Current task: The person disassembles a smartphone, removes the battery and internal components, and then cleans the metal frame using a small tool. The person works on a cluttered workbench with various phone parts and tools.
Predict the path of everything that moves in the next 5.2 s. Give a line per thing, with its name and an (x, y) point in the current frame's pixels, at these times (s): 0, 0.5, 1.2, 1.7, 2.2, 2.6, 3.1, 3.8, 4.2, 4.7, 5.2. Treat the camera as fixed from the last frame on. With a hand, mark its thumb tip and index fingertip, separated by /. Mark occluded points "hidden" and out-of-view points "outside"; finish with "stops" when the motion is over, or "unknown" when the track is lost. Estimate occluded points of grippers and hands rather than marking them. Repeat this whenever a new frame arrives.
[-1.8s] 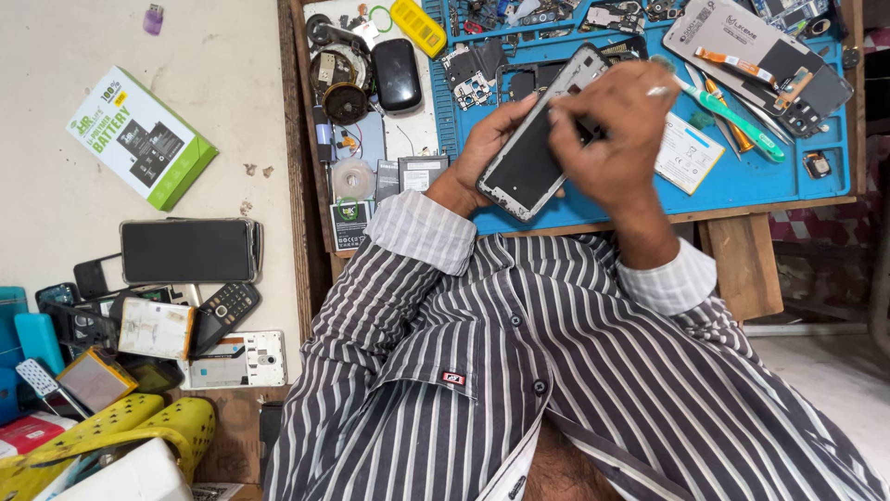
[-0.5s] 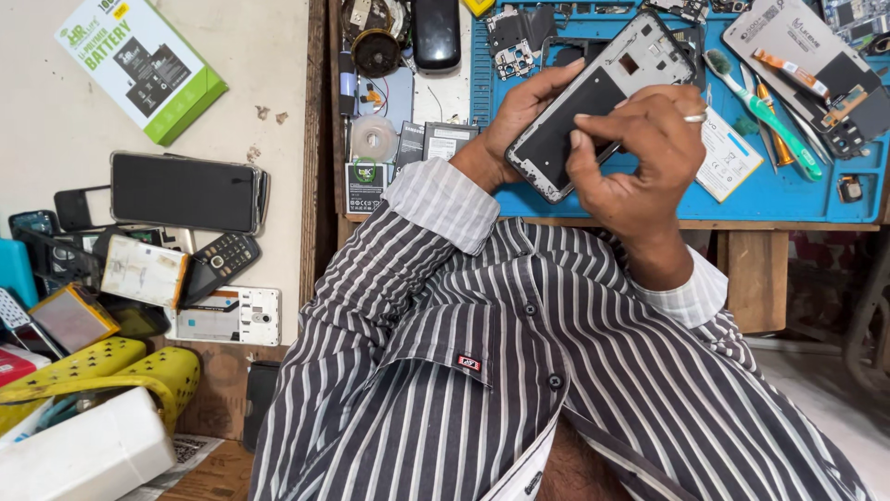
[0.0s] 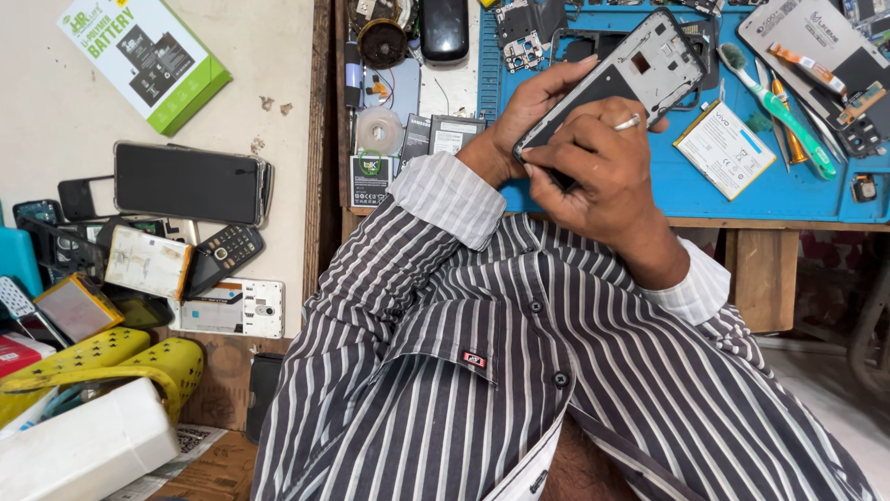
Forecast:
gray metal phone frame: (609, 97) (611, 119) (622, 124) (617, 101) (623, 113) (627, 114) (628, 116) (628, 123) (626, 121) (609, 91) (632, 144)
left hand: (583, 65)/(631, 93) (598, 71)/(649, 98) (602, 83)/(652, 58) (558, 12)/(664, 31) (559, 44)/(638, 50) (564, 44)/(646, 60) (564, 45)/(646, 63) (568, 52)/(652, 63) (563, 57)/(638, 73) (529, 36)/(624, 12) (599, 44)/(673, 80)
right hand: (530, 170)/(532, 157) (694, 44)/(705, 45) (707, 43)/(720, 37) (694, 48)/(704, 42) (609, 63)/(620, 57) (590, 82)/(602, 73) (590, 77)/(604, 67) (677, 58)/(684, 57) (592, 83)/(607, 80) (715, 56)/(720, 63) (731, 98)/(744, 101)

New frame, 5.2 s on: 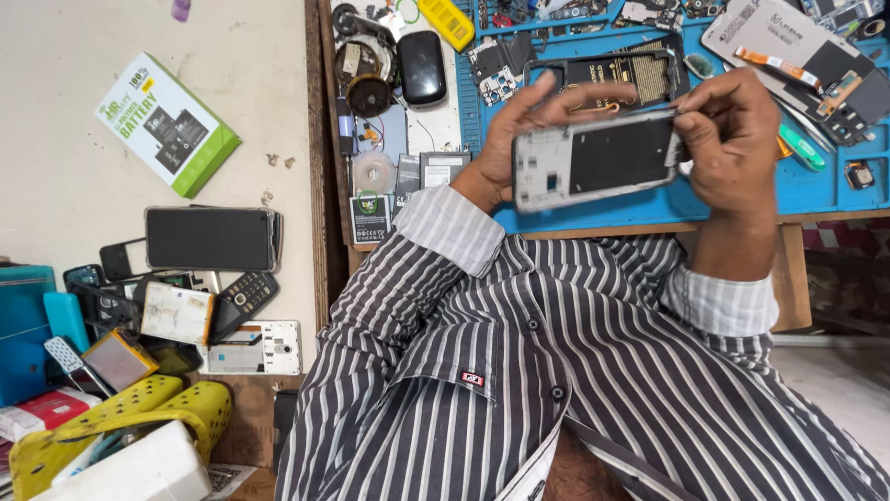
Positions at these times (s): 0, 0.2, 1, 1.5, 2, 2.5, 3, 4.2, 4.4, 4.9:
gray metal phone frame: (597, 160) (612, 161) (606, 112) (606, 114) (606, 112) (606, 113) (599, 122) (590, 112) (590, 100) (587, 137)
left hand: (545, 76)/(624, 98) (586, 122)/(639, 130) (555, 91)/(591, 111) (558, 92)/(601, 89) (551, 93)/(597, 96) (552, 98)/(595, 85) (560, 97)/(615, 86) (550, 84)/(590, 78) (539, 87)/(585, 76) (538, 71)/(628, 79)
right hand: (682, 107)/(697, 108) (692, 101)/(709, 97) (534, 163)/(539, 153) (563, 141)/(572, 139) (530, 162)/(537, 153) (551, 147)/(557, 142) (675, 52)/(679, 56) (584, 111)/(597, 108) (565, 149)/(577, 142) (661, 77)/(665, 67)

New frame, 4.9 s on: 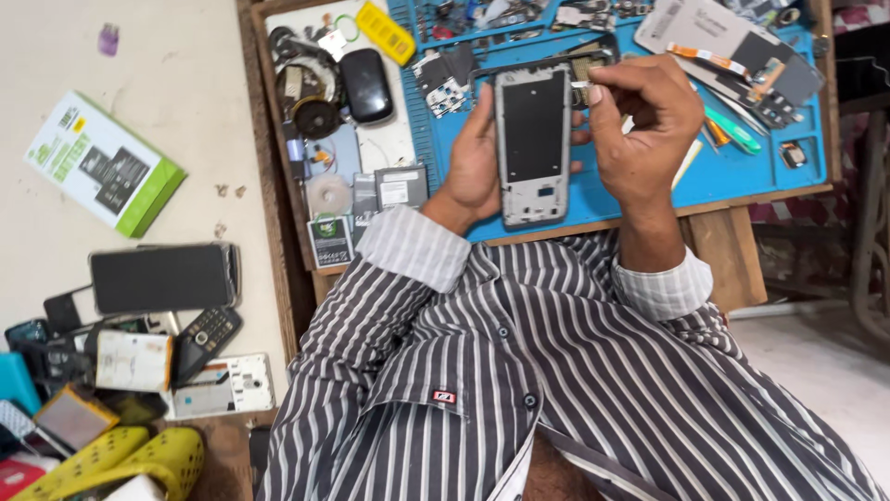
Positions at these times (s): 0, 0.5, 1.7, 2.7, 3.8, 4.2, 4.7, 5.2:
gray metal phone frame: (534, 145) (536, 147) (529, 144) (516, 145) (488, 125) (519, 132) stops
small metal scraper blade: (580, 86) hidden hidden (495, 84) (536, 133) hidden hidden hidden
left hand: (480, 83)/(567, 87) (486, 92)/(548, 93) (489, 83)/(545, 99) (473, 71)/(539, 75) (416, 62)/(517, 55) (453, 87)/(526, 65) (453, 92)/(522, 79) (454, 90)/(519, 80)
right hand: (596, 84)/(598, 75) (521, 89)/(527, 79) (531, 109)/(535, 109) (496, 101)/(505, 96) (549, 134)/(553, 122) (517, 96)/(520, 84) (485, 93)/(495, 91) (477, 99)/(488, 99)

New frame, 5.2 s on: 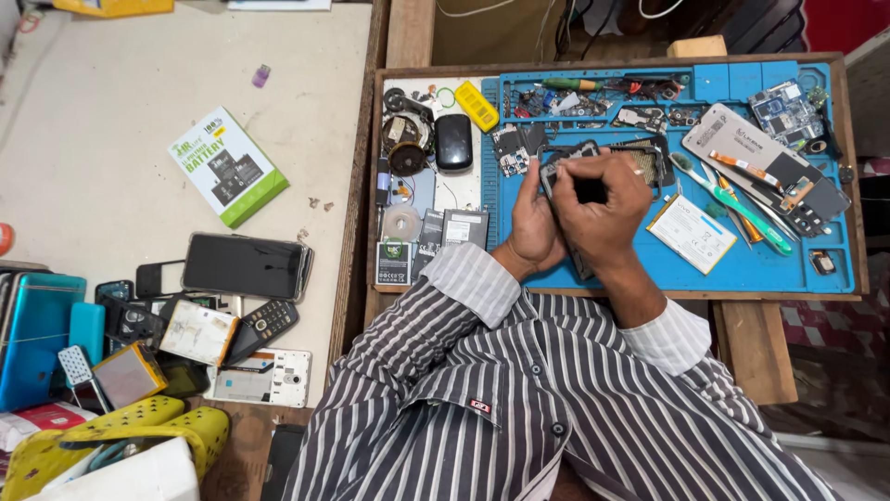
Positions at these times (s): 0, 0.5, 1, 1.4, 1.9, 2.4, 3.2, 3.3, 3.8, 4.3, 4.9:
gray metal phone frame: (581, 209) (573, 202) (564, 203) (558, 180) (612, 207) (608, 223) (603, 219) (601, 216) (606, 215) (596, 200) (594, 201)
small metal scraper blade: hidden hidden hidden (617, 191) (649, 176) (684, 159) hidden hidden hidden (534, 243) (534, 242)
left hand: (530, 163)/(589, 163) (515, 146)/(594, 147) (513, 138)/(593, 151) (485, 143)/(552, 116) (542, 147)/(608, 149) (589, 182)/(647, 202) (587, 184)/(633, 203) (587, 178)/(627, 198) (584, 185)/(623, 211) (574, 171)/(623, 189) (573, 172)/(619, 187)
right hand: (556, 171)/(567, 172) (561, 213)/(561, 212) (567, 271)/(565, 276) (623, 193)/(634, 189) (687, 164)/(697, 163) (689, 157)/(707, 156) (647, 165)/(658, 167) (617, 188)/(624, 186) (642, 175)/(645, 163) (541, 242)/(552, 240) (539, 241)/(551, 242)

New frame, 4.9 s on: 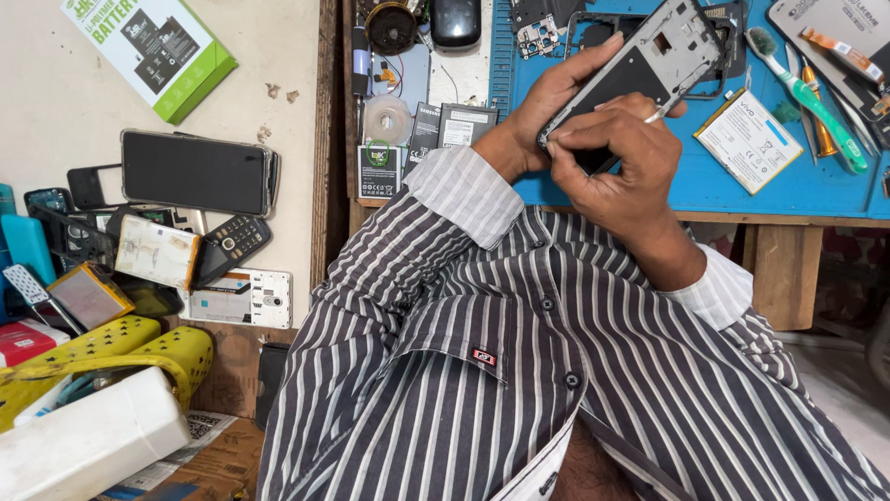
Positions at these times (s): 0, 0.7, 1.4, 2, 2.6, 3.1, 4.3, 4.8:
gray metal phone frame: (630, 84) (631, 83) (632, 90) (636, 94) (634, 98) (635, 99) (629, 99) (621, 47)
small metal scraper blade: (547, 142) hidden hidden hidden (575, 126) (542, 152) (735, 11) (722, 26)
left hand: (609, 38)/(667, 62) (599, 43)/(661, 64) (613, 32)/(652, 65) (610, 45)/(649, 68) (605, 46)/(646, 74) (612, 53)/(652, 87) (609, 57)/(660, 18) (608, 87)/outside
right hand: (554, 140)/(570, 143) (559, 137)/(575, 140) (586, 109)/(600, 116) (605, 102)/(625, 106) (583, 139)/(595, 134) (557, 162)/(556, 148) (744, 28)/(752, 19) (690, 72)/(689, 66)

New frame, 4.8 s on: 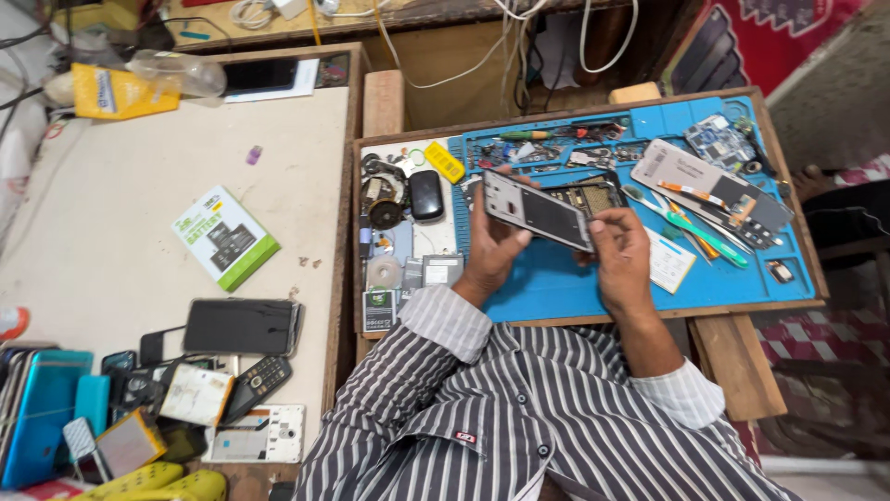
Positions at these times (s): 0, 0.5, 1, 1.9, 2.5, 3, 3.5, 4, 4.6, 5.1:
gray metal phone frame: (540, 213) (578, 231) (549, 265) (523, 226) (520, 224) (520, 225) (520, 224) (535, 232) (560, 242) (559, 241)
left hand: (529, 236)/(507, 167) (559, 265)/(552, 191) (536, 217)/(585, 232) (481, 189)/(538, 180) (477, 189)/(534, 179) (477, 189)/(533, 179) (479, 190)/(534, 180) (499, 194)/(549, 182) (522, 206)/(553, 179) (521, 206)/(552, 179)
right hand: (595, 223)/(595, 220) (641, 208)/(650, 207) (604, 203)/(610, 198) (603, 202)/(610, 201) (599, 204)/(605, 196) (601, 204)/(604, 192) (603, 204)/(604, 194) (588, 200)/(590, 195) (540, 204)/(545, 199) (537, 205)/(542, 200)

